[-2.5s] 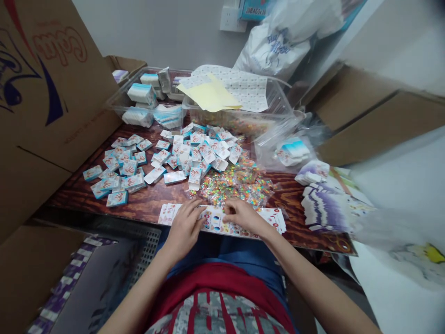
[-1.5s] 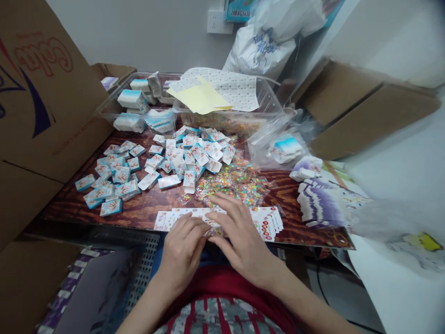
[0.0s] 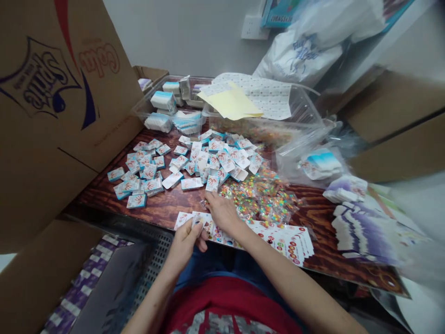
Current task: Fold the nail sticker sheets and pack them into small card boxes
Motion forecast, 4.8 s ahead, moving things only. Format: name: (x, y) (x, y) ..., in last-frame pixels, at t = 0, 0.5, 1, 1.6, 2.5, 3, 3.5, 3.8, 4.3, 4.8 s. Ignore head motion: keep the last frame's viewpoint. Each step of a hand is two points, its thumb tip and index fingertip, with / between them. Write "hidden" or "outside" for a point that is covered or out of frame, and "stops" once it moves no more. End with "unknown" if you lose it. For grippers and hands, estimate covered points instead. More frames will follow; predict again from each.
nail sticker sheet: (197, 224) (210, 225) (232, 228) (239, 212) (255, 214) (241, 227) (237, 235) hidden hidden hidden
small white and blue card box: (192, 184) (192, 184) (193, 181) (202, 199) (223, 223) (228, 240) (228, 243) (230, 243) (232, 245) (232, 246)
left hand: (203, 222)/(204, 235) (216, 224)/(212, 234) (196, 197)/(200, 189) (202, 204)/(204, 190) (226, 235)/(230, 218) (228, 233)/(232, 242) (231, 241)/(228, 250) (235, 241)/(235, 250) (235, 245)/(233, 252) (238, 246)/(238, 252)
right hand: (209, 202)/(205, 203) (213, 222)/(211, 226) (233, 232)/(242, 235) (241, 218)/(248, 221) (258, 218)/(261, 220) (243, 226)/(251, 233) (238, 239)/(245, 243) (237, 235)/(246, 238) (242, 238)/(245, 244) (237, 240)/(244, 245)

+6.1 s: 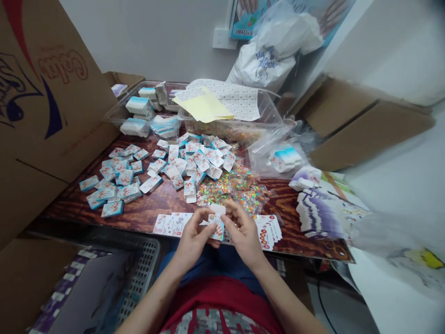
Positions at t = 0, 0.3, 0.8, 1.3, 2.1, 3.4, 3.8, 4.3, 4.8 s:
nail sticker sheet: hidden hidden hidden hidden (219, 229) (205, 251) (216, 251) (212, 234) (201, 231)
left hand: (218, 223)/(213, 214) (221, 223)/(213, 208) (216, 225)/(211, 208) (216, 231)/(215, 211) (175, 207)/(178, 197) (188, 224)/(209, 224) (208, 225)/(204, 241) (207, 225)/(208, 230) (204, 227)/(207, 232)
right hand: (223, 214)/(220, 206) (225, 216)/(224, 219) (223, 215)/(223, 221) (220, 222)/(221, 226) (224, 230)/(220, 223) (220, 220)/(216, 226) (219, 224)/(218, 228) (216, 235)/(221, 241) (216, 216)/(214, 223)

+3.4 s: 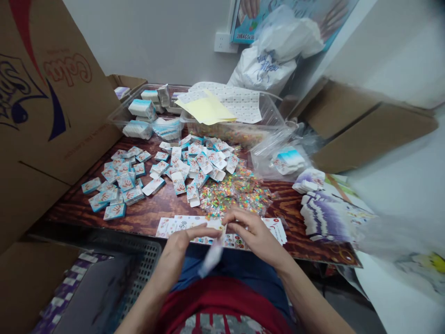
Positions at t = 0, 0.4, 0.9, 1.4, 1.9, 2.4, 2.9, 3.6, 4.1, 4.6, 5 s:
nail sticker sheet: (212, 255) (221, 255) (218, 237) (205, 234) (199, 225) (206, 219) (214, 228) (226, 210) (225, 218) (221, 225) hidden
small white and blue card box: (193, 194) (193, 194) (193, 194) (193, 194) (193, 194) (193, 194) (193, 194) (207, 205) (209, 219) (212, 226) (216, 227)
small clear packet of colorful pieces: hidden hidden hidden hidden (218, 200) (229, 201) (217, 224) (227, 213) (227, 217) hidden hidden
left hand: (194, 227)/(215, 227) (214, 229)/(209, 245) (212, 229)/(213, 233) (209, 230)/(211, 235) (203, 221)/(203, 228) (211, 218)/(211, 218) (217, 229)/(221, 234) (199, 210)/(209, 191) (203, 228)/(209, 210) (206, 235)/(213, 217) (211, 235)/(216, 219)
right hand: (226, 223)/(222, 230) (224, 227)/(223, 231) (221, 238)/(227, 244) (221, 219)/(219, 226) (220, 202)/(217, 204) (229, 201)/(230, 203) (216, 226)/(217, 223) (228, 211)/(232, 212) (228, 214)/(234, 217) (222, 224)/(224, 229) (223, 222)/(224, 229)

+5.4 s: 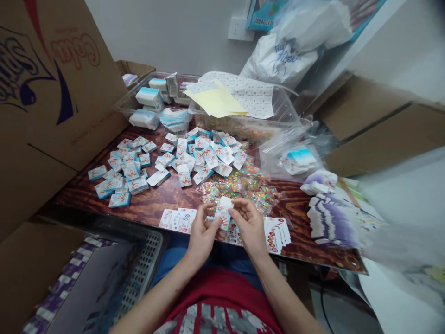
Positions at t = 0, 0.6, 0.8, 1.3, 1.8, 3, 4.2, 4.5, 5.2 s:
nail sticker sheet: hidden hidden hidden hidden hidden (216, 229) (216, 229) (214, 226) (235, 225)
small white and blue card box: (222, 216) (223, 226) (226, 229) (225, 236) (128, 161) hidden hidden hidden hidden
small white and blue card box: (120, 199) (120, 199) (120, 199) (120, 199) hidden (110, 198) stops
left hand: (222, 217)/(215, 207) (223, 227)/(219, 211) (224, 231)/(223, 212) (225, 235)/(228, 222) (136, 164)/(107, 146) (134, 190)/(132, 178) (205, 222)/(204, 217) (203, 215)/(205, 214) (216, 230)/(228, 224)
right hand: (230, 206)/(232, 202) (229, 216)/(224, 212) (229, 218)/(230, 219) (230, 226)/(227, 229) (235, 223)/(229, 223) (230, 231)/(230, 230) (223, 229)/(222, 221) (223, 220)/(228, 225) (234, 221)/(226, 217)

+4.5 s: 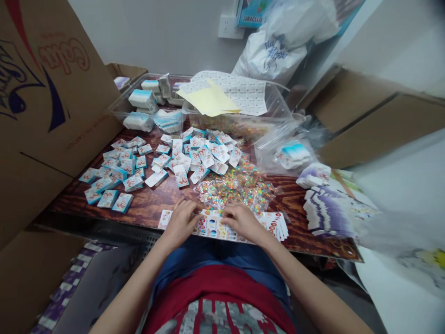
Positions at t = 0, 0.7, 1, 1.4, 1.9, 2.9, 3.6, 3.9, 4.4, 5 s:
nail sticker sheet: (212, 224) (229, 221) (219, 228) (224, 229) (222, 226) (226, 237) (221, 212) (222, 214) (228, 226) (222, 230)
left hand: (202, 214)/(203, 213) (214, 228)/(225, 222) (212, 221)/(221, 220) (215, 218)/(211, 234) (210, 213)/(217, 216) (224, 227)/(231, 218) (214, 213)/(202, 193) (221, 226)/(224, 207) (215, 222)/(215, 236) (211, 213)/(208, 228)
right hand: (222, 218)/(226, 223) (231, 218)/(224, 215) (230, 225)/(226, 233) (231, 231)/(232, 239) (237, 222)/(232, 212) (224, 229)/(222, 234) (231, 223)/(229, 228) (229, 225)/(231, 235) (226, 232)/(225, 215) (224, 229)/(230, 239)

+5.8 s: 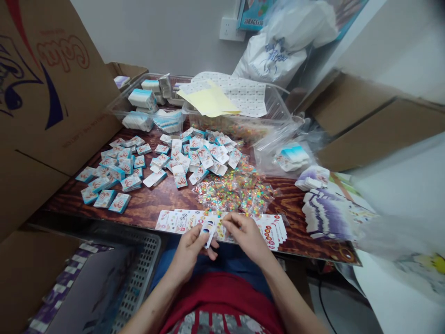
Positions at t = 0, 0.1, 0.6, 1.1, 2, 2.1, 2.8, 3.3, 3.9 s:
nail sticker sheet: (208, 231) (202, 227) (194, 223) (203, 223) (214, 234) (215, 234) (208, 236) (216, 228) (216, 225)
small white and blue card box: (155, 178) (155, 178) (155, 178) (155, 178) (160, 177) (164, 183) (202, 222) (204, 227) (209, 226)
small clear packet of colorful pieces: hidden hidden (211, 197) (205, 220) (217, 232) (218, 232) (211, 233) (218, 227) hidden
left hand: (212, 231)/(213, 237) (206, 226)/(206, 229) (201, 220)/(199, 223) (210, 224)/(208, 228) (164, 184)/(159, 174) (172, 189)/(163, 175) (191, 233)/(205, 211) (202, 236)/(208, 219) (199, 234)/(210, 218)
right hand: (221, 220)/(223, 229) (218, 210)/(217, 216) (212, 207)/(210, 206) (209, 219)/(209, 220) (217, 230)/(222, 233) (217, 228)/(222, 232) (210, 232)/(216, 236) (219, 222)/(224, 229) (218, 223)/(220, 229)

